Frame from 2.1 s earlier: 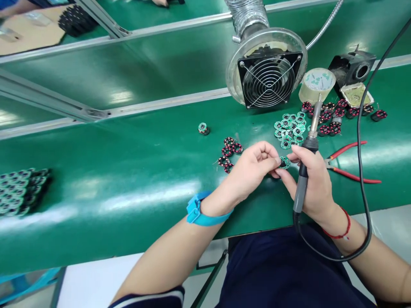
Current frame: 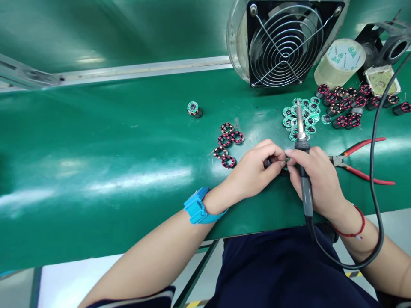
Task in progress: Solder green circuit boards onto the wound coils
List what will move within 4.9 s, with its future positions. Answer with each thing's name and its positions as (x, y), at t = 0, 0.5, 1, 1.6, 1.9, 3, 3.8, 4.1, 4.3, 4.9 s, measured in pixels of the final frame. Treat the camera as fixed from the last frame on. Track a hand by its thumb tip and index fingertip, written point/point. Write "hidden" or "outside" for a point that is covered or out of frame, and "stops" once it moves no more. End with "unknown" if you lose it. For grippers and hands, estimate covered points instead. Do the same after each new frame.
soldering iron: (304, 167) (342, 181) (342, 184) (337, 178) (334, 175) (308, 180) (344, 172) (340, 181) (338, 181) (328, 174)
left hand: (282, 162)/(284, 167) (275, 163)/(278, 169) (275, 163)/(278, 169) (276, 163)/(278, 169) (276, 163)/(279, 169) (280, 164)/(281, 167) (274, 162)/(277, 166) stops
right hand: (290, 166)/(281, 153) (320, 184)/(329, 161) (337, 189)/(328, 172) unknown

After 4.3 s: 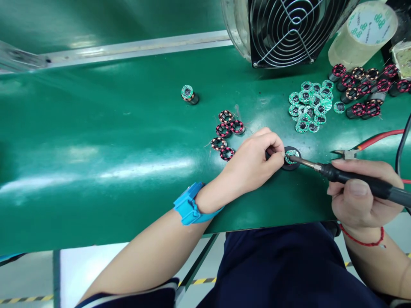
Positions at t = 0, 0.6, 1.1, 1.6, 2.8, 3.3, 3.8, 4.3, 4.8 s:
soldering iron: (353, 180) (341, 171) (308, 164) (312, 175) hidden (352, 180) (355, 172) (314, 170) (326, 168)
wound coil with green board: (292, 157) (292, 157) (291, 159) (290, 159) (292, 159) (293, 158) (293, 158) (293, 159) (303, 160)
left hand: (276, 155)/(280, 161) (276, 155)/(280, 161) (275, 160)/(279, 157) (286, 160)/(286, 165) (276, 158)/(281, 165) (276, 159)/(280, 166) (277, 158)/(280, 165) (279, 160)/(283, 160) (290, 164)/(289, 159)
right hand: (344, 185)/(335, 167) (314, 168)/(320, 139) (290, 166)/(286, 145) (295, 175)/(287, 154) unknown

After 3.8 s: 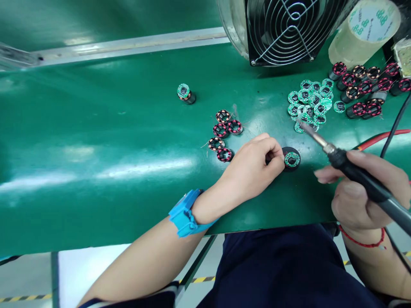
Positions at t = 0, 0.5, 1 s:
soldering iron: (356, 175) (313, 172) (326, 169)
wound coil with green board: (292, 159) (292, 160) (302, 161)
left hand: (276, 158)/(279, 166) (278, 160)/(282, 161) (289, 165)/(288, 160)
right hand: (336, 186)/(348, 150) (290, 168)/(291, 139) (302, 170)/(311, 145)

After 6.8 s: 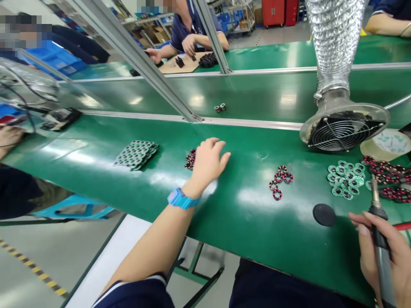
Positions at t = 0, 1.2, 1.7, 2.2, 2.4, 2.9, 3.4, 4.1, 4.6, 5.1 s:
soldering iron: (380, 244) (368, 248) (369, 251) (365, 232) (348, 225) outside outside outside outside outside
wound coil: (274, 185) (341, 224) (343, 231) (341, 217) (326, 212) (324, 209) stops
green ring circuit board: (370, 185) (370, 185) (370, 185) (370, 185) (370, 185) (370, 185) (370, 185) (372, 183) (373, 181) (354, 188)
pile of green ring circuit boards: (346, 179) (346, 179) (346, 179) (346, 179) (346, 179) (338, 177) (331, 176) (321, 171) stops
bunch of wound coils: (192, 159) (201, 157) stops
left hand: (229, 155)/(228, 148) (342, 232)/(327, 233) (330, 208)/(324, 216) (309, 183)/(303, 188) (312, 180)/(307, 185) (364, 194)/(377, 177) (330, 186)/(333, 179) (369, 176)/(371, 169) (365, 180)/(372, 180) (346, 189)/(346, 185)
right hand: (355, 233)/(362, 215) (343, 238)/(343, 214) (340, 242)/(344, 218) (340, 226)/(340, 206) (329, 217)/(325, 201) (407, 215)/outside outside outside outside outside

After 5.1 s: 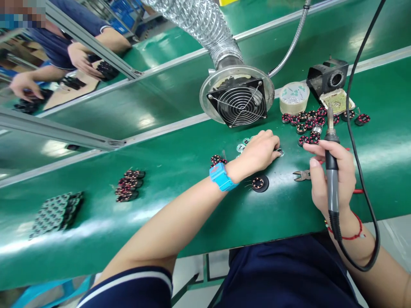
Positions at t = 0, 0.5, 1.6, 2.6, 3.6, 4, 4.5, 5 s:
soldering iron: (332, 167) (309, 166) (273, 185) (270, 185) (266, 179) (271, 191) (276, 194) (281, 197)
wound coil: (259, 182) (259, 182) (259, 185) (267, 185) (265, 183) (268, 184) stops
green ring circuit board: (280, 152) (280, 156) (246, 188) (250, 185) stops
left hand: (279, 155)/(277, 151) (282, 159)/(281, 155) (246, 185)/(248, 169) (249, 185)/(252, 185) (253, 182)/(254, 185) (250, 182)/(251, 186) stops
right hand: (312, 163)/(321, 142) (295, 157)/(290, 140) (261, 191)/(248, 179) (262, 190)/(251, 179) (260, 185)/(247, 175) (266, 191)/(259, 172) unknown

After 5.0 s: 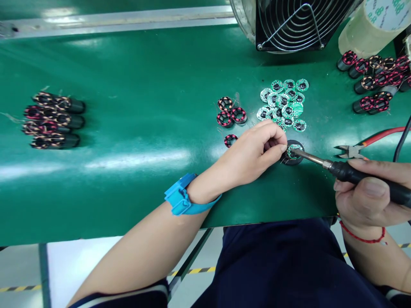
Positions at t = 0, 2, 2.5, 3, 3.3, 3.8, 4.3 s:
soldering iron: (356, 177) hidden hidden hidden (327, 156) (319, 160) (316, 161)
left hand: (280, 146)/(282, 152) (280, 148)/(284, 155) (279, 147)/(284, 155) (279, 147)/(285, 155) (279, 147)/(284, 155) (280, 151)/(288, 155) (280, 151)/(291, 162)

